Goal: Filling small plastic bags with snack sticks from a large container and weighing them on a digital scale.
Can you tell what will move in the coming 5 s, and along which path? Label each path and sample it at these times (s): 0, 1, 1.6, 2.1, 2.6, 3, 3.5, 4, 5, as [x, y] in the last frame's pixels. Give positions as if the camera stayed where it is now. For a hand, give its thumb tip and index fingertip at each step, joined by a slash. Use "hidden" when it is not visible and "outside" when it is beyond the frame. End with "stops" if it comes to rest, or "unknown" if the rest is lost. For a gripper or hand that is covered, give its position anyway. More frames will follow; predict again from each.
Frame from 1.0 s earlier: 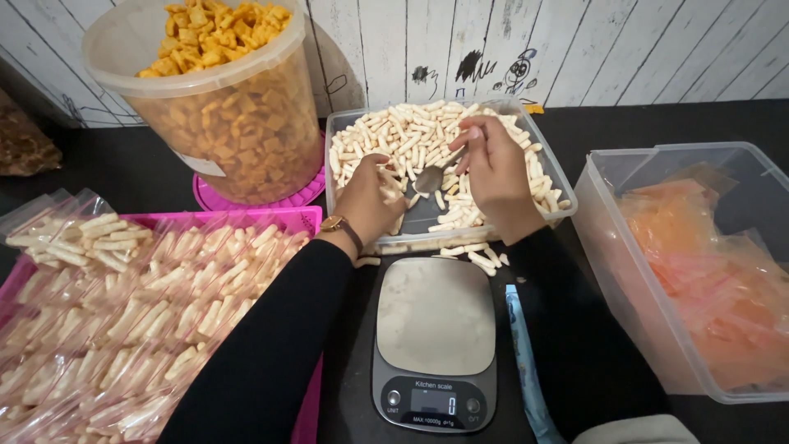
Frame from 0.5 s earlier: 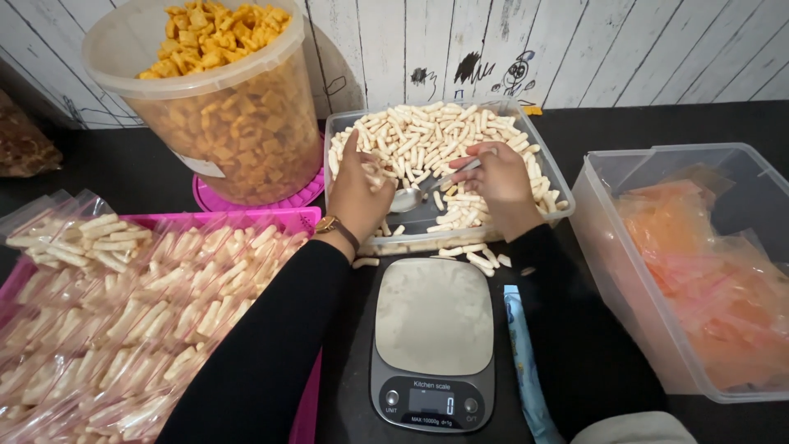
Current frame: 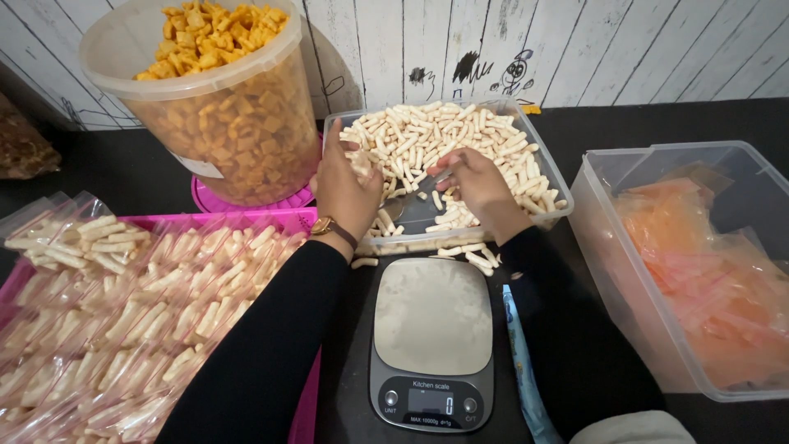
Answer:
metal spoon: [422, 189] [442, 152] [420, 163] [433, 148] [431, 175] [428, 188] [462, 169] [484, 157] [424, 169]
small clear plastic bag of snack sticks: [364, 168] [390, 193] [389, 196] [384, 189] [366, 171] [365, 168] [378, 171] [384, 181] [397, 201]
left hand: [374, 174]/[335, 122] [409, 220]/[380, 138] [406, 213]/[372, 141] [406, 204]/[375, 144] [385, 175]/[346, 124] [385, 173]/[344, 122] [391, 178]/[348, 126] [409, 196]/[361, 130] [424, 223]/[385, 137]
right hand: [455, 158]/[441, 165] [522, 108]/[501, 119] [452, 127]/[441, 142] [493, 112]/[468, 126] [467, 144]/[456, 155] [474, 158]/[461, 162] [524, 132]/[511, 141] [560, 116]/[541, 129] [456, 124]/[447, 142]

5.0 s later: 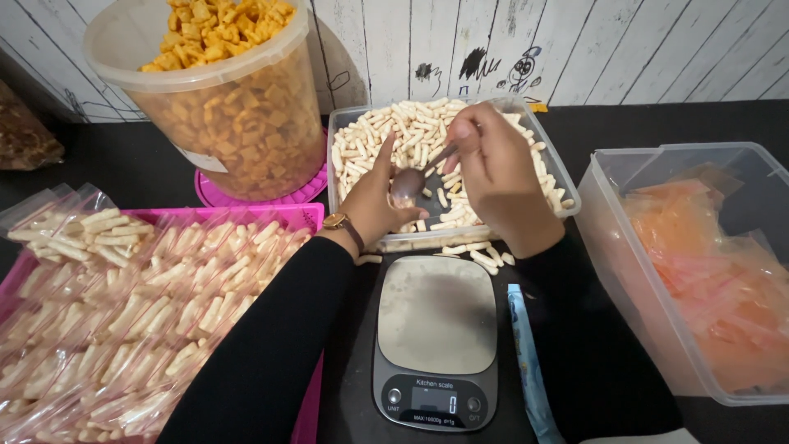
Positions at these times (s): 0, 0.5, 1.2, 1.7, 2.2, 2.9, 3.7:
metal spoon: [430, 165] [461, 135] [465, 177] [485, 184] [497, 181] hidden hidden
small clear plastic bag of snack sticks: [401, 197] [400, 187] [416, 200] [422, 203] [417, 197] [411, 183] [446, 282]
left hand: [428, 220]/[390, 133] [410, 196]/[397, 151] [413, 194]/[420, 175] [411, 191]/[410, 182] [423, 197]/[416, 177] [435, 208]/[412, 164] [432, 245]/[434, 232]
right hand: [463, 120]/[454, 139] [496, 111]/[483, 120] [446, 183]/[445, 165] [435, 184]/[435, 173] [425, 184]/[426, 179] [422, 159]/[425, 158] [461, 257]/[455, 252]

